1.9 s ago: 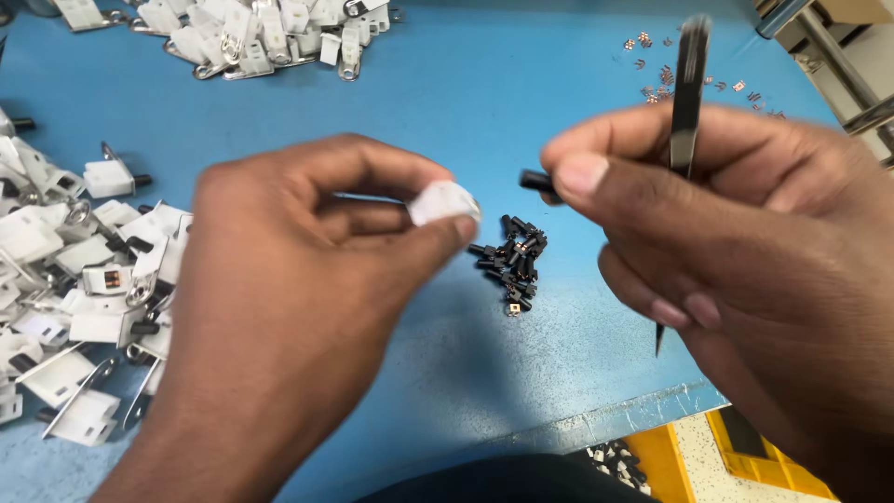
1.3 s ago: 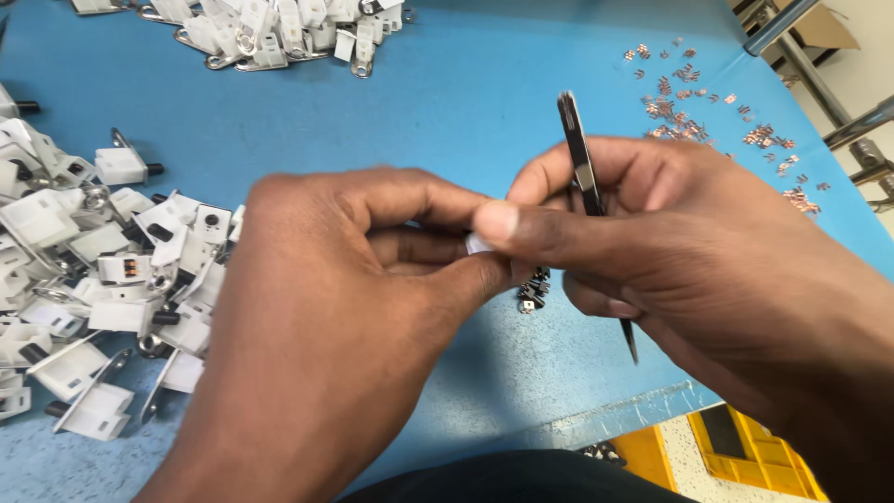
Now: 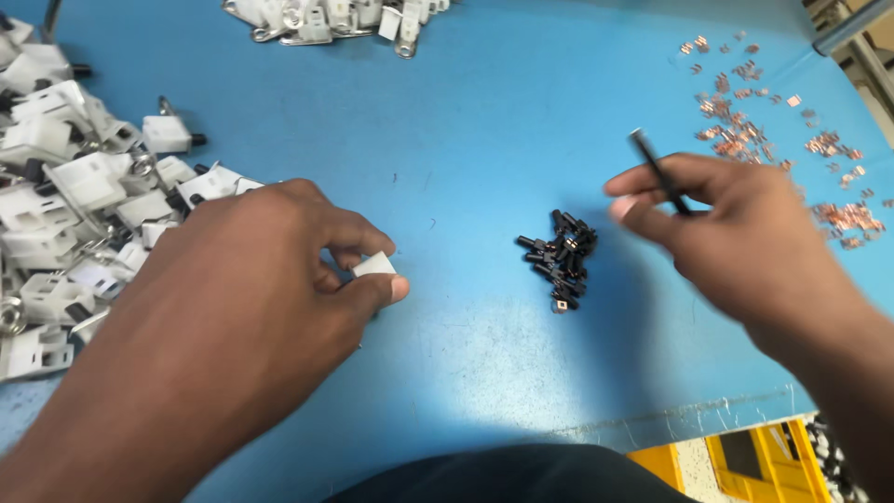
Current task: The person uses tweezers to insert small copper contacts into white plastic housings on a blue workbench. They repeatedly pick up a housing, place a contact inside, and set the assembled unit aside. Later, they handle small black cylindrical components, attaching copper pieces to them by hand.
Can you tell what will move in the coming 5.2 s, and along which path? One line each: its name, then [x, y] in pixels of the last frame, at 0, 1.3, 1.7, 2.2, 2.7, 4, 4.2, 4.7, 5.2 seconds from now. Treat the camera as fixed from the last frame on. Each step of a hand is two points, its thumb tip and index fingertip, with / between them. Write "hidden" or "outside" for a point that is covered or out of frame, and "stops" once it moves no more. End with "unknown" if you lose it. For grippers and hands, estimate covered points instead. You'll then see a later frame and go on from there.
black metal tweezers: [668, 184] [684, 155] [770, 213] [687, 317] [715, 197] [674, 221] [693, 224] [710, 247] [730, 249]
white plastic housing: [374, 268] [390, 280] stops
white plastic housing: hidden hidden [532, 288] [547, 308] [581, 305] hidden hidden hidden hidden
white plastic housing: hidden hidden hidden hidden hidden hidden hidden [408, 62] [470, 156]
black cylindrical plunger: hidden [613, 175] [625, 223] [602, 262] [581, 297] hidden hidden hidden hidden
black cylindrical plunger: hidden hidden hidden hidden hidden [619, 200] [623, 204] [636, 219] [652, 235]
left hand: [398, 290]/[373, 271] outside [571, 311]/[542, 308] [592, 341]/[563, 319] [618, 354]/[576, 338] [236, 154]/[199, 121] [346, 53]/[290, 34] [401, 96]/[392, 56] [497, 187]/[470, 150]
right hand: [631, 223]/[630, 212] [623, 171]/[607, 164] [674, 216]/[641, 206] [630, 265]/[596, 249] [808, 153]/[742, 134] [628, 210]/[628, 224] [636, 213]/[633, 223] [650, 241]/[672, 237] [662, 231]/[661, 224]

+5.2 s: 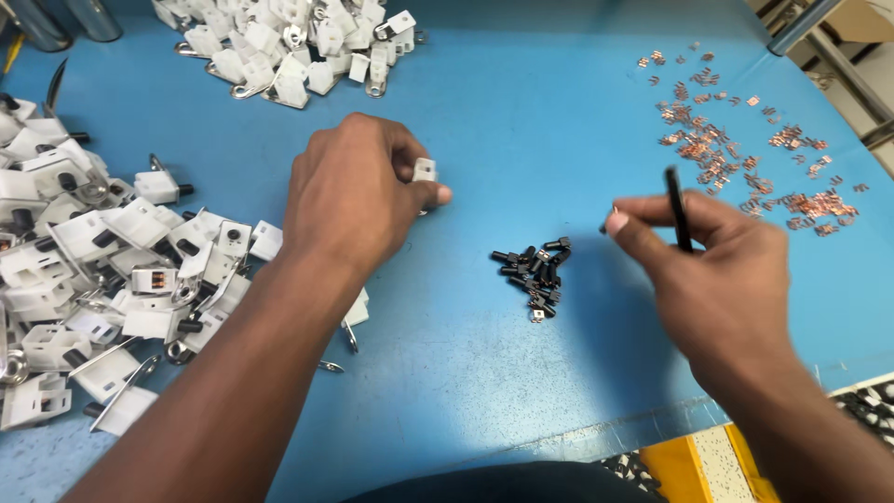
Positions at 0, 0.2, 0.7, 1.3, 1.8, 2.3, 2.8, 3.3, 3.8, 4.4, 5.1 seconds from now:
black metal tweezers: [682, 228] [694, 187] [645, 178] [688, 140] [617, 283] [609, 304] [619, 320] [708, 242] [617, 268] [618, 144] [550, 282]
white plastic housing: [423, 173] [514, 219] [508, 255] [543, 267] [306, 211] [318, 253] stops
white plastic housing: hidden hidden hidden hidden hidden hidden hidden [468, 207] [482, 237] [507, 255] [293, 239]
black cylindrical plunger: [606, 225] [579, 197] [522, 240] hidden hidden hidden hidden hidden hidden hidden hidden
black cylindrical plunger: hidden hidden hidden hidden hidden [562, 303] [566, 314] [597, 253] hidden hidden hidden
left hand: [448, 198]/[420, 167] [531, 236]/[525, 207] [529, 274]/[517, 251] [554, 291]/[530, 272] [310, 247]/[297, 210] [348, 192]/[322, 150] [340, 49]/[302, 26] [506, 206]/[458, 209] [519, 247]/[491, 246] [574, 270]/[532, 263] [306, 264]/[285, 221]
right hand: [613, 219]/[615, 214] [613, 201]/[605, 187] [588, 182]/[554, 174] [608, 74]/[582, 86] [577, 307]/[578, 290] [566, 327]/[572, 304] [569, 329]/[589, 312] [598, 232]/[603, 217] [513, 232]/[524, 218] [686, 98]/[635, 104] [530, 311]/[532, 286]

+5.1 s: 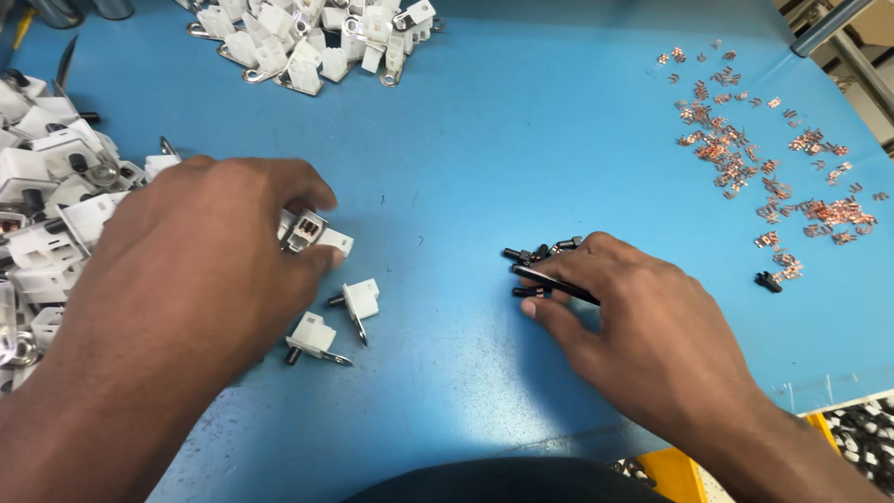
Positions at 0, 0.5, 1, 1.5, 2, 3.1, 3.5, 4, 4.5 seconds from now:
black metal tweezers: [562, 285] [696, 283] [678, 305] [709, 262] [743, 251] [707, 191] [784, 121] [612, 252] [577, 242]
white plastic housing: hidden hidden [481, 195] [558, 262] [560, 244] [548, 263] [587, 281] [286, 163] [254, 191]
black cylindrical plunger: hidden [609, 302] hidden hidden hidden [568, 257] [460, 233] [354, 209] [269, 190]
left hand: [317, 256]/[296, 211] [389, 52]/[351, 17] [517, 207]/[502, 208] [600, 285]/[561, 296] [599, 262]/[572, 258] [574, 302]/[556, 284] [627, 314]/[611, 292] [303, 191]/[293, 147] [320, 91]/[280, 56]
right hand: [540, 313]/[542, 288] [620, 304]/[632, 305] [611, 291]/[615, 271] [599, 229]/[621, 227] [619, 244]/[649, 248] [715, 128]/[659, 132] outside/[620, 52] [569, 278]/[570, 261] [544, 280]/[562, 268]

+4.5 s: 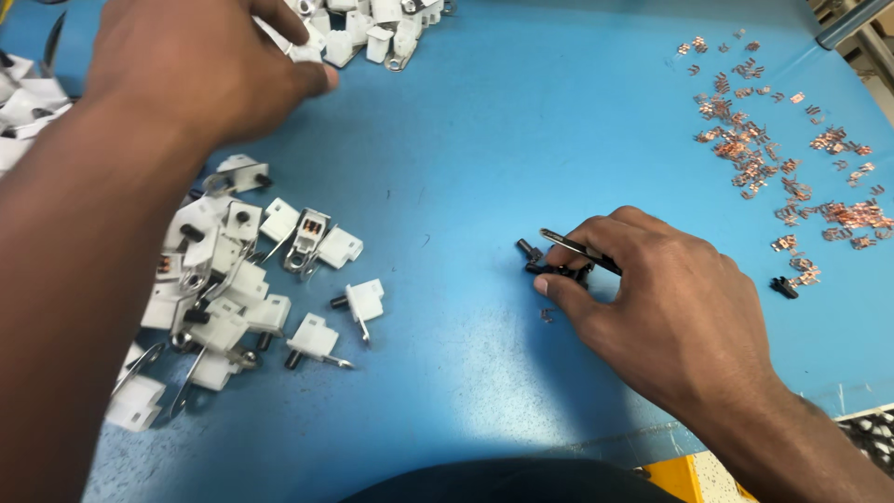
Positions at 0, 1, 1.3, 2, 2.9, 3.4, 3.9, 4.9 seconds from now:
black metal tweezers: [590, 253] [728, 273] [781, 250] [769, 256] [748, 229] [637, 288] [773, 275] outside
white plastic housing: hidden [387, 67] [569, 270] [575, 305] [501, 289] [380, 260] stops
black cylindrical plunger: hidden hidden [667, 262] [575, 278] hidden hidden hidden hidden
black cylindrical plunger: hidden [549, 279] [549, 279] [549, 279] [549, 279] [575, 293] [699, 269] [640, 312]
left hand: [325, 86]/[283, 48] [406, 99]/[367, 80] [603, 276]/[572, 261] [592, 311]/[571, 298] [503, 308]/[489, 266] [419, 201]/[378, 178] [371, 97]/[359, 75] [668, 342]/[635, 307]
right hand: [554, 291]/[572, 278] [660, 273]/[679, 264] [660, 230]/[663, 244] [714, 199]/[650, 194] [692, 236]/[681, 227] [601, 317]/[600, 302] [716, 275]/[729, 259] [775, 227]/[714, 184]

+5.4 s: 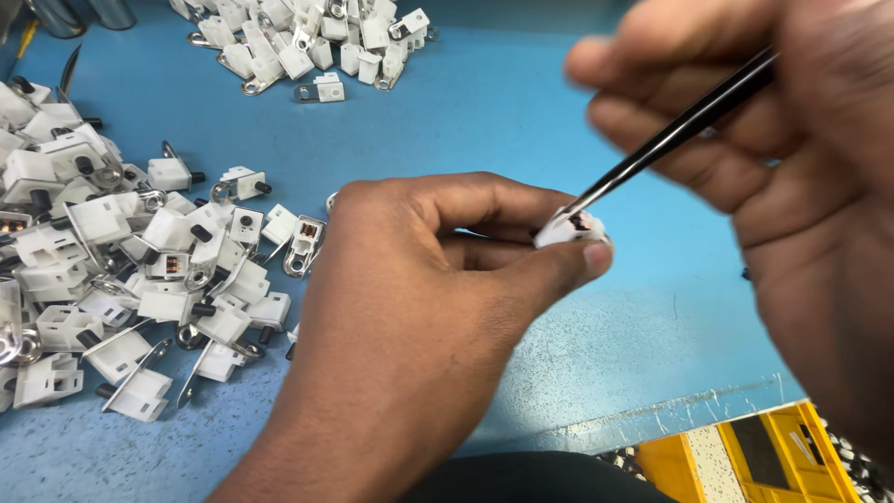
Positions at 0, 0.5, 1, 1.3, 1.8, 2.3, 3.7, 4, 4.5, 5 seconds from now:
black metal tweezers: [691, 123] [690, 154] [735, 141] [616, 287] [667, 283] [556, 289] [635, 249] [555, 281] [542, 300] [685, 212]
white plastic housing: [570, 231] [569, 241] [562, 245] [439, 305] hidden hidden hidden [444, 311] stops
white plastic housing: [328, 88] [328, 88] [328, 88] [328, 88] [328, 88] [328, 88] [328, 88] [330, 92] [332, 97] [472, 189]
black cylindrical plunger: [577, 222] hidden hidden hidden hidden hidden hidden [421, 297] stops
black cylindrical plunger: hidden hidden hidden hidden [571, 260] [486, 264] [514, 246] [507, 264] [498, 287] [550, 206]
small copper contact: [540, 308] [540, 308] [540, 308] [540, 308] hidden hidden [520, 243] hidden hidden hidden
left hand: [597, 251]/[580, 240] [602, 265]/[583, 248] [584, 261]/[578, 244] [437, 320]/[424, 289] [567, 282]/[557, 260] [479, 290]/[470, 270] [515, 253]/[508, 272] [394, 117]/[375, 107] [352, 133]/[310, 98] [489, 209]/[446, 184]
right hand: outside/[668, 72] outside/[651, 107] [805, 81]/[730, 119] [574, 299]/[566, 273] [598, 257]/[575, 275] [526, 308]/[530, 283] [539, 263]/[523, 236] [523, 277]/[512, 245] [520, 300]/[508, 280] [559, 201]/[549, 188]

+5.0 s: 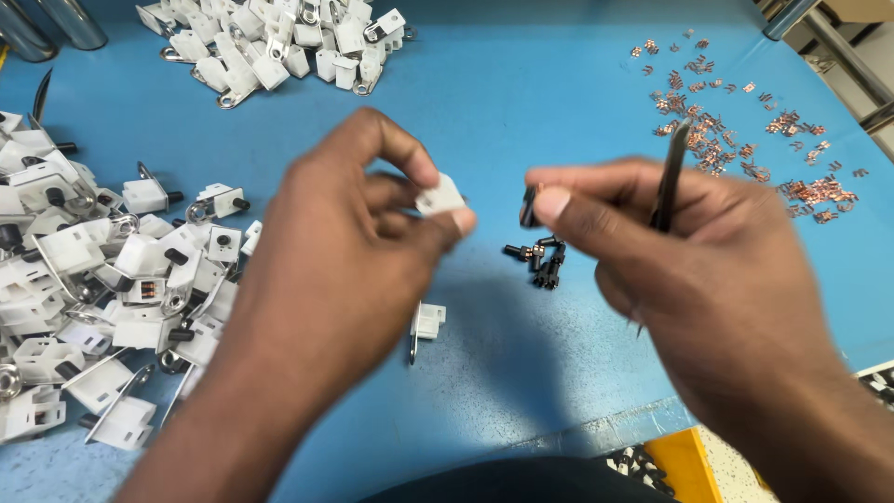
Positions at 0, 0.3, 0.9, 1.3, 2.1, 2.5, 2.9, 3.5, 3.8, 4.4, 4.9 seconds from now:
black metal tweezers: [664, 210] [659, 196] [660, 131] [617, 112] [683, 160] [552, 210] [555, 224] [608, 123] [599, 180] [631, 123] [615, 107]
white plastic housing: [440, 197] [481, 225] [490, 248] [481, 249] [429, 234] [407, 243] [391, 250] [391, 250] hidden hidden hidden
white plastic housing: hidden hidden hidden hidden hidden hidden hidden [369, 131] [439, 184] [452, 238] [471, 241]
black cylindrical plunger: [529, 207] [507, 184] [514, 234] hidden hidden hidden [385, 228] [385, 228] hidden hidden hidden
black cylindrical plunger: [515, 251] [515, 251] [515, 251] [515, 251] [515, 251] [503, 230] [472, 260] [490, 166] [445, 154] [464, 228] hidden
left hand: [464, 214]/[421, 190] [506, 245]/[481, 232] [515, 269]/[490, 259] [522, 260]/[499, 256] [444, 260]/[428, 236] [351, 236]/[316, 196] [285, 83]/[234, 55] [403, 142]/[375, 122] [479, 186]/[444, 200] [473, 261]/[443, 247] [510, 257]/[492, 227]
right hand: [534, 204]/[525, 189] [554, 217]/[561, 195] [749, 71]/[693, 79] [586, 40]/[566, 48] [649, 86]/[635, 98] [518, 245]/[530, 232] [489, 257]/[500, 256] [480, 128]/[486, 139] [481, 172]/[500, 167] [620, 80]/[562, 67] [553, 43]/[542, 51]

